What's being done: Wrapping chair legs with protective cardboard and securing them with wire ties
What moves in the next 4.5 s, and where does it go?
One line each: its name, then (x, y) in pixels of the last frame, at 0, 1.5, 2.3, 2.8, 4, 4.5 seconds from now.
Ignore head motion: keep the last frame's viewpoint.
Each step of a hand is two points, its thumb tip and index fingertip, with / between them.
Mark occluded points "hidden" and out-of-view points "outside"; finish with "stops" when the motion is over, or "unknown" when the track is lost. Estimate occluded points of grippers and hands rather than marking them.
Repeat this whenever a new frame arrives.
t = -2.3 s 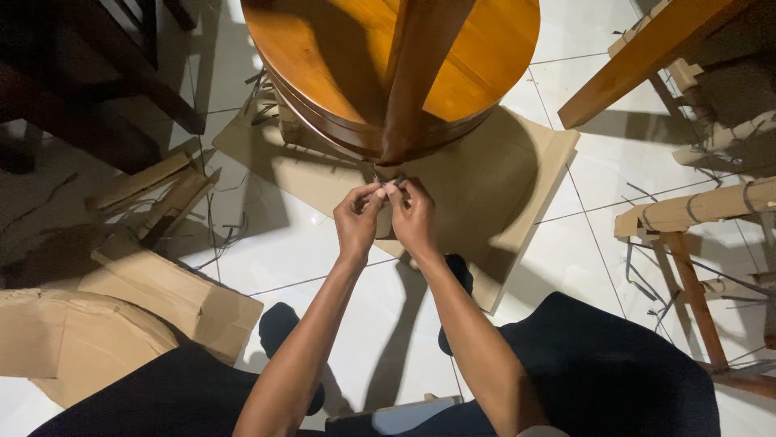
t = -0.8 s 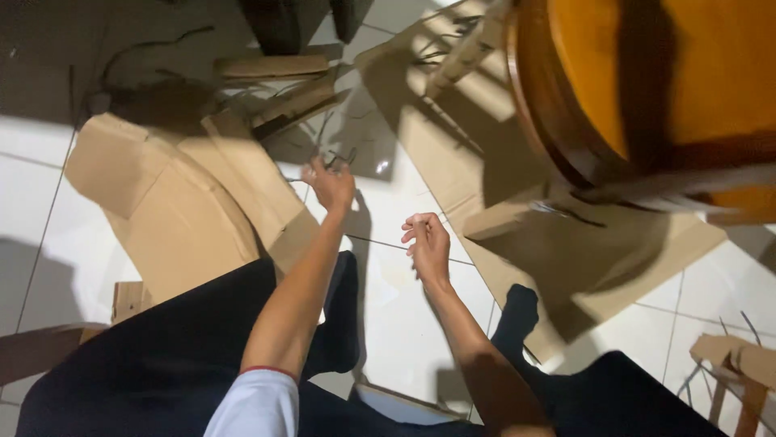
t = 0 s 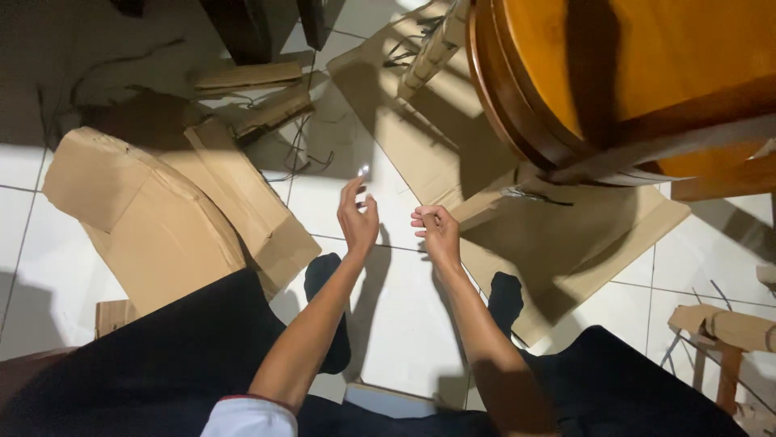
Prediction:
dark wire tie: hidden (298, 150) (457, 223) (483, 205) (513, 206) (506, 211)
left hand: (366, 196)/(361, 176) (307, 159)/(290, 143) (461, 236)/(464, 221) (489, 216)/(487, 183) (501, 198)/(498, 197) (493, 194)/(489, 192)
right hand: (425, 214)/(418, 212) (404, 226)/(396, 223) (506, 249)/(503, 245) (506, 213)/(498, 218) (515, 218)/(528, 218) (521, 223)/(524, 225)

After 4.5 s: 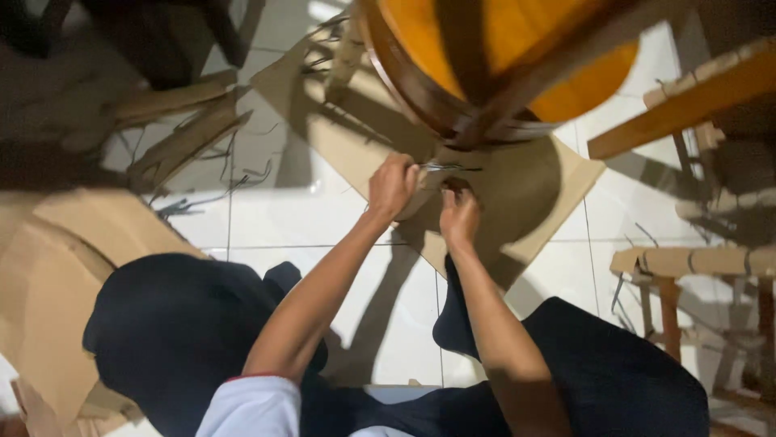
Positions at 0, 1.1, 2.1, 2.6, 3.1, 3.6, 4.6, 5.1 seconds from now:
dark wire tie: (430, 182) (408, 181) (411, 181) (414, 176) (412, 179) (409, 179) (409, 179) (404, 183)
left hand: (414, 169)/(411, 168) (403, 198)/(402, 197) (419, 182)/(409, 191) (409, 175)/(410, 176) (388, 162)/(389, 160) (403, 171)/(403, 165) (406, 171)/(403, 175) (403, 175)/(401, 171)
right hand: (444, 190)/(450, 192) (426, 187)/(422, 184) (425, 188)/(424, 185) (428, 182)/(431, 187) (438, 190)/(433, 198) (425, 187)/(428, 197) (428, 188)/(420, 186) (410, 189)/(407, 189)

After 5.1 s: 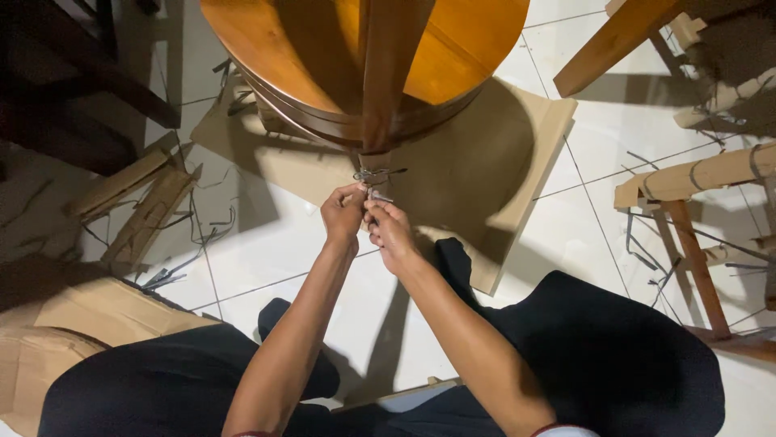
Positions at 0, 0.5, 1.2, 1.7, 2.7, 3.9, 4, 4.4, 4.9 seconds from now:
dark wire tie: hidden hidden hidden hidden hidden (173, 234) (172, 234) (193, 234) (289, 227)
left hand: (361, 189)/(360, 185) (366, 189)/(363, 185) (362, 193)/(361, 189) (360, 196)/(361, 192) (341, 206)/(337, 192) (167, 235)/(155, 244) (168, 240)/(159, 248) (182, 236)/(180, 239) (280, 229)/(281, 222)
right hand: (369, 204)/(367, 204) (373, 197)/(376, 200) (375, 188)/(369, 193) (376, 186)/(370, 192) (380, 196)/(367, 206) (314, 254)/(308, 260) (316, 255)/(309, 262) (320, 259)/(314, 263) (340, 232)/(334, 233)

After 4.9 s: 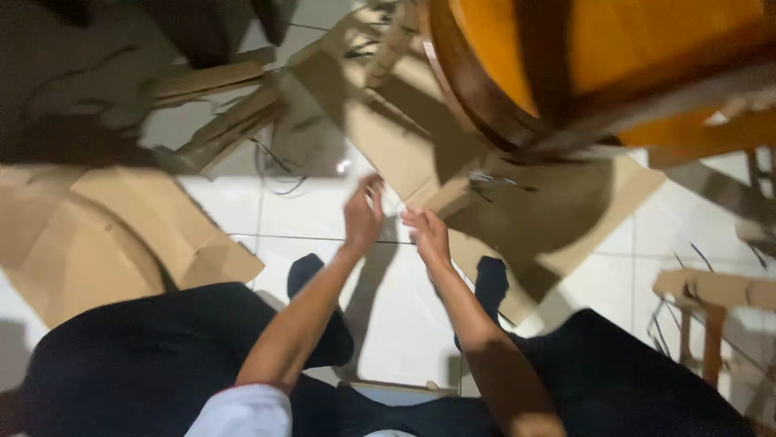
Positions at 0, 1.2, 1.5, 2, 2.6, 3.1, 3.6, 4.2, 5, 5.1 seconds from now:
dark wire tie: (378, 188) (447, 175) (446, 177) (450, 190) (459, 203) (445, 218) (447, 222) (458, 215) (461, 215) (465, 216)
left hand: (372, 187)/(374, 180) (459, 208)/(458, 181) (449, 196)/(451, 160) (438, 188)/(449, 179) (451, 190)/(444, 197) (442, 212)/(436, 217) (442, 231)/(435, 231) (453, 214)/(459, 213) (461, 211)/(455, 219) (465, 210)/(462, 219)
right hand: (421, 213)/(410, 211) (453, 211)/(456, 221) (458, 208)/(460, 230) (460, 205)/(466, 232) (481, 220)/(472, 213) (462, 226)/(454, 214) (466, 227)/(461, 220) (463, 224)/(459, 217) (465, 221)/(470, 228) (466, 222)/(471, 228)

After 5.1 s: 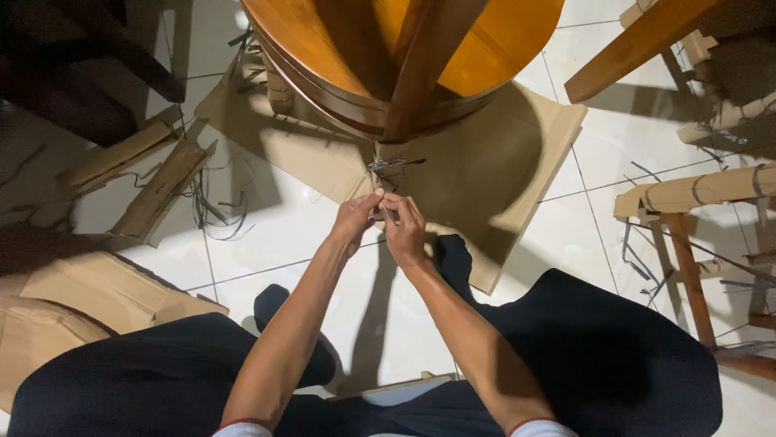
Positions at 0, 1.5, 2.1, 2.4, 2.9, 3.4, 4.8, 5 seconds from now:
large curved cardboard wrap: (79, 310) (79, 310) (79, 310) (79, 310) (79, 310) (79, 310) (86, 369) (63, 378)
dark wire tie: (382, 199) (382, 189) (382, 196) (378, 197) (378, 196) (379, 189) (366, 206) (366, 206)
left hand: (382, 193)/(385, 202) (374, 196)/(371, 197) (380, 199)/(375, 195) (377, 200)/(374, 196) (376, 199)/(376, 197) (369, 195)/(373, 189) (220, 260)/(186, 274) (212, 277)/(168, 297)
right hand: (381, 205)/(384, 209) (392, 198)/(391, 199) (377, 205)/(374, 205) (383, 202)/(384, 200) (381, 199)/(383, 198) (377, 198)/(380, 197) (286, 272)/(285, 275) (269, 279)/(267, 283)

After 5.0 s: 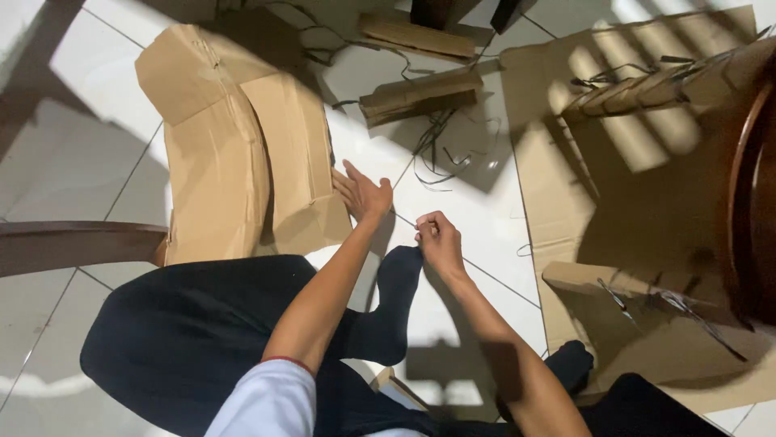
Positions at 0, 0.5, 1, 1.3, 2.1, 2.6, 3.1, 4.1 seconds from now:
large curved cardboard wrap: (242, 158) (213, 132) (157, 116) (120, 111) (199, 125) stops
bunch of dark wire ties: hidden (278, 33) (278, 33) (237, 3) (391, 143) (381, 154) stops
dark wire tie: hidden hidden hidden hidden (304, 53) (291, 75) (325, 131) (499, 248)
left hand: (382, 177)/(339, 160) (312, 154)/(284, 136) (282, 91)/(233, 71) (249, 53)/(196, 32) (378, 116)/(354, 106) (327, 81)/(308, 64) (349, 163)/(345, 152) (507, 215)/(502, 229)
right hand: (423, 224)/(419, 224) (426, 228)/(420, 229) (425, 235)/(420, 238) (431, 237)/(425, 240) (434, 240)/(430, 244) (443, 247)/(438, 246) (452, 244)/(449, 241) (521, 232)/(512, 219)

